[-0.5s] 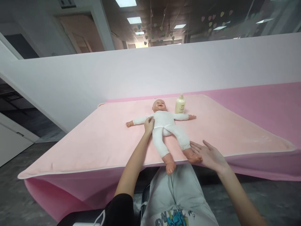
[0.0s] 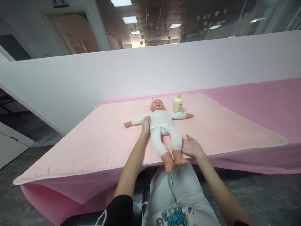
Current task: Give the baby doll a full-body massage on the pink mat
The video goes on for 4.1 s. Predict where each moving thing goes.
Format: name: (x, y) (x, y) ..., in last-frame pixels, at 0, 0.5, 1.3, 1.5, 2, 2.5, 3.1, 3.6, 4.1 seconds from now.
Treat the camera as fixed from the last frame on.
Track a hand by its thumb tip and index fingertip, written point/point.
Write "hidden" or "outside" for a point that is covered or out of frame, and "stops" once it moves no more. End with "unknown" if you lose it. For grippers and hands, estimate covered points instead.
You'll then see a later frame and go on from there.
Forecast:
right hand: (184, 133)/(176, 136) (179, 129)/(171, 130) unknown

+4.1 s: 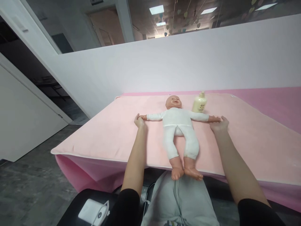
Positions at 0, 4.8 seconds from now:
right hand: (226, 117)/(224, 117) (195, 74)/(200, 64)

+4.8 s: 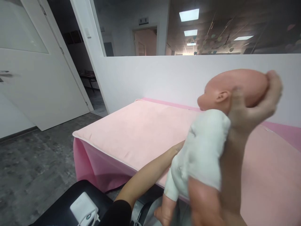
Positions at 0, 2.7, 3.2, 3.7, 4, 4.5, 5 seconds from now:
baby doll in white bodysuit: (203, 151) (200, 138) (204, 141) (199, 140) (195, 140) (195, 145) (196, 144)
right hand: (239, 98)/(247, 89) (213, 144)/(215, 134) (214, 139)/(209, 138) (211, 145)/(218, 133) (206, 151)/(201, 137) (197, 155)/(196, 144) (198, 152)/(195, 152)

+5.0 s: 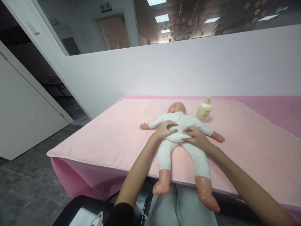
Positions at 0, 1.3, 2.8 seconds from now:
left hand: (177, 130)/(178, 126) (172, 121)/(174, 116) (175, 123)/(176, 123)
right hand: (183, 137)/(181, 138) (183, 126)/(181, 125) (182, 121)/(181, 121)

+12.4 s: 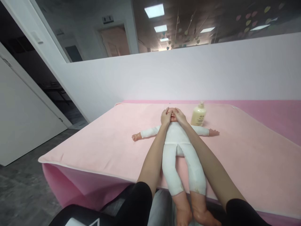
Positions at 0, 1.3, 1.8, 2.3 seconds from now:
left hand: (171, 110)/(169, 107) (170, 110)/(169, 107) (170, 110)/(169, 107) (174, 122)/(167, 112)
right hand: (174, 110)/(175, 108) (177, 110)/(176, 108) (176, 110)/(175, 108) (172, 118)/(178, 111)

